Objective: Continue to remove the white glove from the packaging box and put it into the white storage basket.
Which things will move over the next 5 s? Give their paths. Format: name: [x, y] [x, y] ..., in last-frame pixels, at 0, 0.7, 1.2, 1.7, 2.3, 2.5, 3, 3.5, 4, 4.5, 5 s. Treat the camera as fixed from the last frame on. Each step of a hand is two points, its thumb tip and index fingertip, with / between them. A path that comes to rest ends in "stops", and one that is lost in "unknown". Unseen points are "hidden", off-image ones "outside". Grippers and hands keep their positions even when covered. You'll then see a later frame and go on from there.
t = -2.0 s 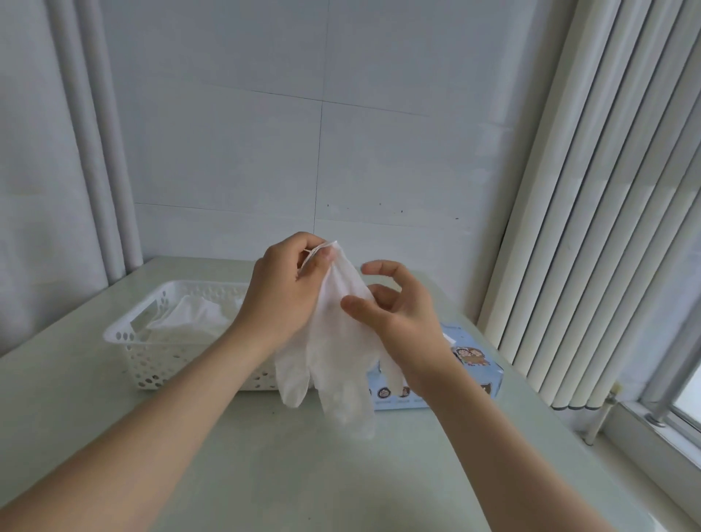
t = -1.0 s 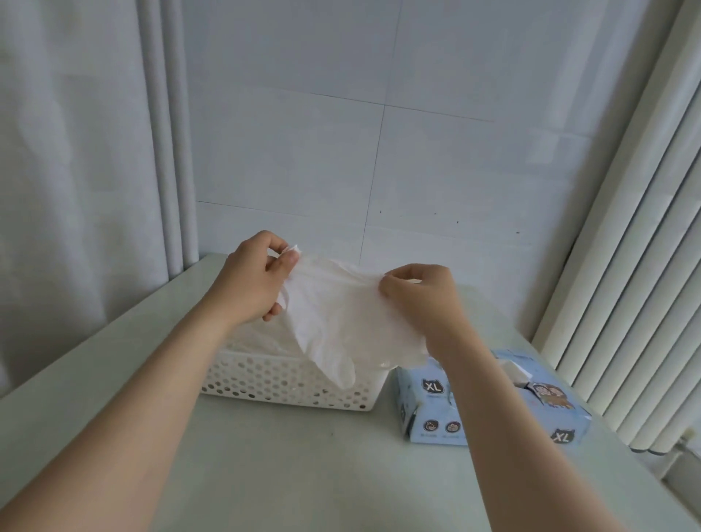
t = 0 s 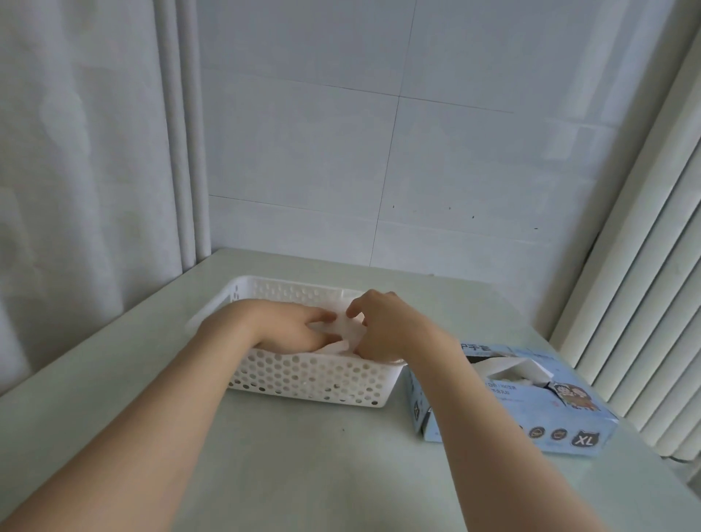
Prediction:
white disposable glove: [513, 369] [512, 370] [511, 371] [508, 360] [546, 347] [520, 373] [475, 419] [433, 390] [407, 345] [340, 302] [324, 323]
left hand: [344, 337]/[337, 314] [368, 294]/[383, 303] [492, 429]/[477, 383] [475, 427]/[474, 377] [505, 416]/[491, 384] [493, 362]/[476, 371] [447, 329]/[458, 358] [400, 288]/[394, 312] [380, 253]/[359, 285] [300, 244]/[289, 261] [271, 286]/[279, 262]
right hand: [363, 338]/[350, 317] [438, 306]/[408, 310] [520, 375]/[489, 352] [519, 332]/[504, 339] [580, 301]/[564, 323] [523, 315]/[516, 339] [460, 348]/[452, 327] [459, 342]/[459, 332] [456, 288]/[443, 291] [373, 249]/[373, 253] [356, 274]/[349, 260]

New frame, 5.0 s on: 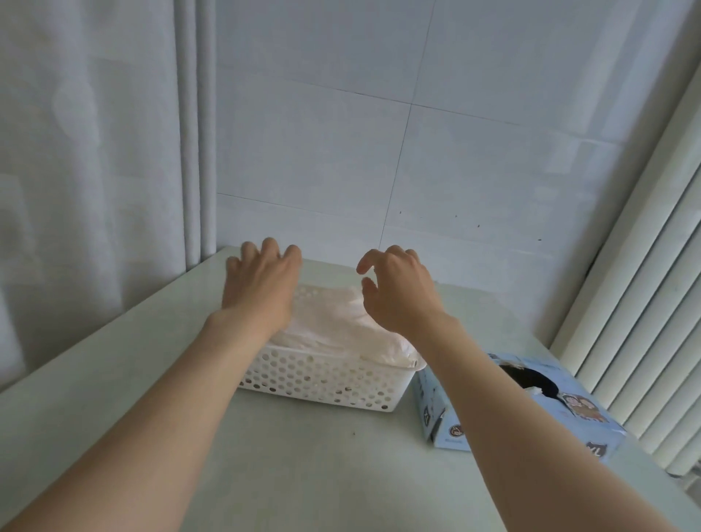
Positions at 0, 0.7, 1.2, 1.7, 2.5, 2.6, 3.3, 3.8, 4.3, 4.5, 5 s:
white disposable glove: [334, 326] [351, 324] [377, 340] stops
white disposable glove: hidden hidden hidden hidden hidden [530, 388] [556, 375] [605, 375] [571, 331] [543, 319] [505, 284]
light blue glove box: [521, 408] [521, 408] [521, 408] [510, 409] [506, 398] [505, 398] [502, 410] stops
left hand: [282, 287]/[291, 263] [354, 343]/[356, 343] [363, 302]/[355, 323] [507, 419]/[491, 389] [491, 441]/[495, 389] [491, 444]/[496, 387] [491, 433]/[503, 380] [490, 436]/[500, 389] [500, 407]/[498, 355] [495, 362]/[484, 298] [472, 244]/[474, 248]
right hand: [368, 278]/[361, 264] [358, 347]/[364, 353] [391, 303]/[393, 330] [540, 388]/[523, 385] [529, 375]/[513, 384] [529, 361]/[517, 367] [596, 331]/[578, 324] [682, 327]/[664, 321] [563, 331]/[560, 327] [544, 330]/[545, 327] [510, 291]/[529, 245]

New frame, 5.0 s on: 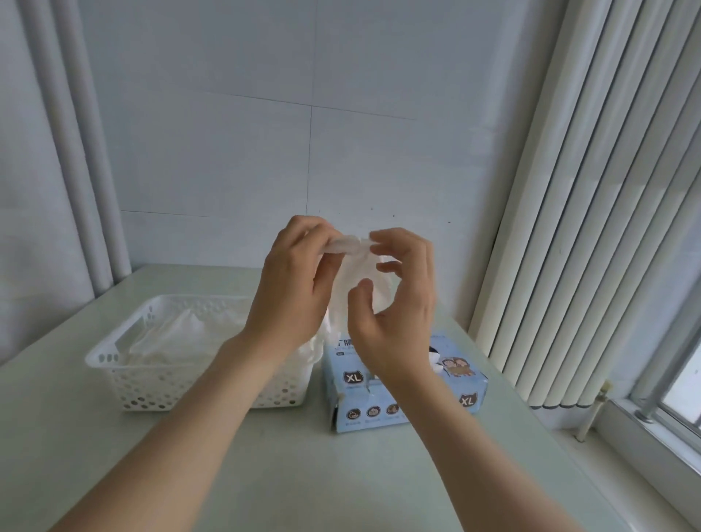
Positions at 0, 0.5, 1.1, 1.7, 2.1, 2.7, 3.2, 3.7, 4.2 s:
white disposable glove: [353, 280] [287, 274] [286, 273] [259, 319] [241, 326] [253, 331] [225, 324] stops
white disposable glove: hidden [389, 339] [389, 339] [389, 339] [389, 339] [389, 339] [389, 339] [402, 340] [400, 323]
light blue glove box: [405, 384] [405, 384] [405, 384] [405, 384] [405, 384] [405, 384] [405, 384] [397, 371] [404, 366]
left hand: [333, 246]/[340, 248] [280, 231]/[268, 263] [259, 230]/[271, 251] [215, 279]/[210, 299] [188, 298]/[173, 296] [260, 334]/[261, 304] [339, 309]/[357, 302] [395, 375]/[387, 344] [399, 363]/[384, 314]
right hand: [368, 283]/[375, 242] [319, 240]/[312, 239] [309, 264]/[313, 273] [283, 307]/[293, 276] [283, 306]/[278, 288] [276, 362]/[267, 344] [388, 298]/[370, 296] [400, 368]/[394, 342] [414, 315]/[407, 318]

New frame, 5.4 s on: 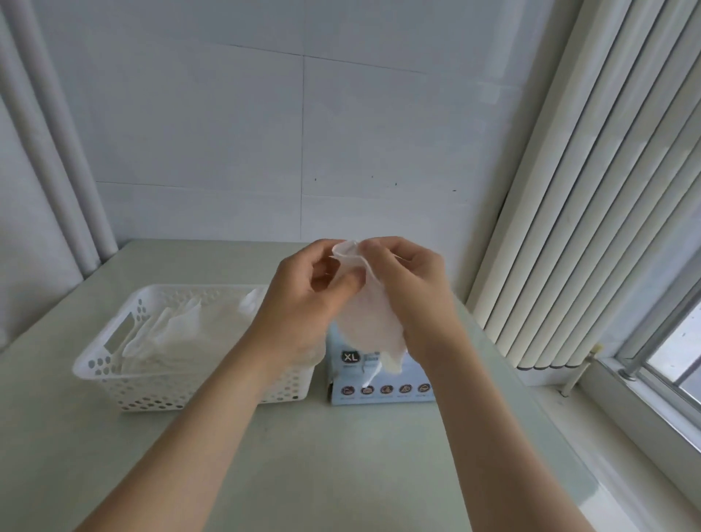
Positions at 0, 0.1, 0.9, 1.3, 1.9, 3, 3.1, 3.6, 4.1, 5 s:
white disposable glove: [367, 307] [351, 302] [319, 325] [301, 304] [256, 315] [273, 326] [233, 330] stops
white disposable glove: hidden hidden hidden [382, 331] [382, 331] hidden hidden [394, 339] [416, 331] [404, 345]
left hand: [359, 270]/[364, 253] [342, 257]/[348, 254] [320, 255]/[333, 252] [274, 231]/[265, 252] [197, 261]/[183, 278] [280, 324]/[272, 307] [285, 299]/[284, 294] [374, 348]/[377, 347] [391, 351]/[386, 341] [389, 296]/[384, 317]
right hand: [369, 248]/[356, 257] [360, 232]/[346, 243] [315, 265]/[324, 256] [326, 278]/[333, 290] [297, 282]/[308, 266] [318, 295]/[309, 311] [348, 293]/[326, 302] [397, 347]/[400, 338] [443, 309]/[431, 311] [413, 306]/[393, 307]

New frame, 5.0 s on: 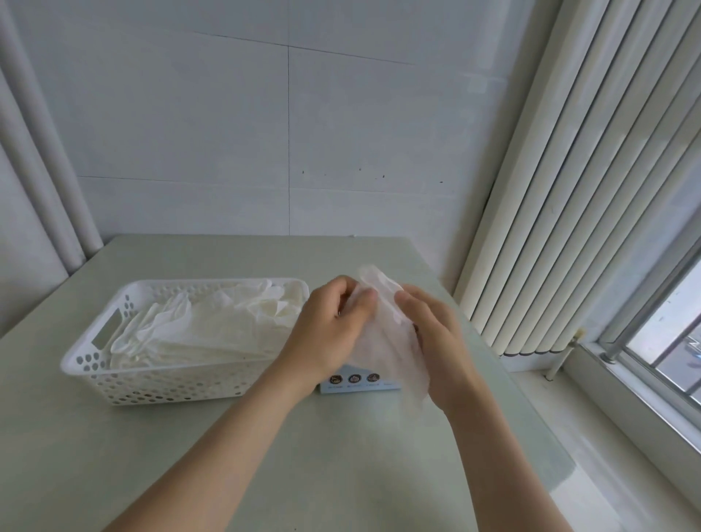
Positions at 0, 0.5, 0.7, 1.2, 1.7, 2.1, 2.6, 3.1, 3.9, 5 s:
white disposable glove: [386, 335] [393, 358] [383, 361] [331, 333] [264, 306] [207, 315] [223, 316] [231, 315] [208, 324] [208, 324]
white disposable glove: hidden hidden hidden hidden hidden [385, 332] hidden hidden hidden [418, 322]
left hand: [373, 288]/[369, 308] [360, 287]/[367, 267] [373, 299]/[380, 318] [330, 275]/[326, 278] [237, 251]/[236, 269] [164, 280]/[145, 291] [241, 324]/[246, 291] [250, 316]/[244, 296] [375, 350]/[361, 303] [392, 305]/[411, 340]
right hand: [396, 296]/[378, 298] [388, 312]/[371, 318] [382, 318]/[363, 317] [373, 312]/[365, 326] [299, 265]/[300, 270] [242, 279]/[251, 262] [272, 344]/[269, 307] [262, 326]/[263, 306] [383, 332]/[378, 339] [453, 273]/[456, 286]

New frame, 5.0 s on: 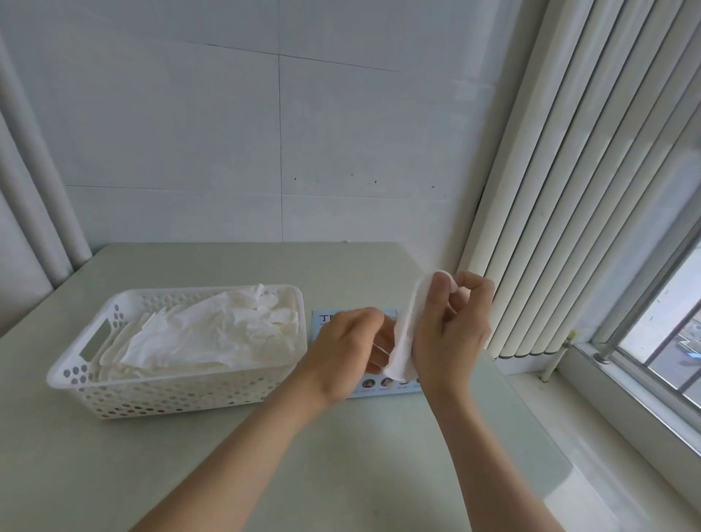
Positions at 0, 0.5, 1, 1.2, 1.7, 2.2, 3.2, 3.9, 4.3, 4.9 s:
white disposable glove: [412, 326] [383, 329] [354, 325] [336, 348] [318, 324] [240, 311] [226, 336] [188, 334] stops
white disposable glove: hidden hidden hidden hidden hidden hidden hidden hidden [362, 337] [372, 322]
left hand: [385, 309]/[405, 344] [370, 308]/[368, 324] [320, 262]/[309, 299] [321, 253]/[321, 288] [291, 236]/[312, 261] [171, 247]/[176, 275] [210, 323]/[222, 306] [245, 275]/[272, 279] [349, 332]/[345, 322] [360, 361]/[346, 317]
right hand: [445, 276]/[449, 289] [435, 285]/[436, 295] [392, 287]/[396, 298] [352, 331]/[363, 284] [359, 323]/[372, 320] [276, 278]/[279, 268] [252, 362]/[256, 349] [333, 317]/[328, 317] [365, 344]/[376, 330] [377, 286]/[371, 293]

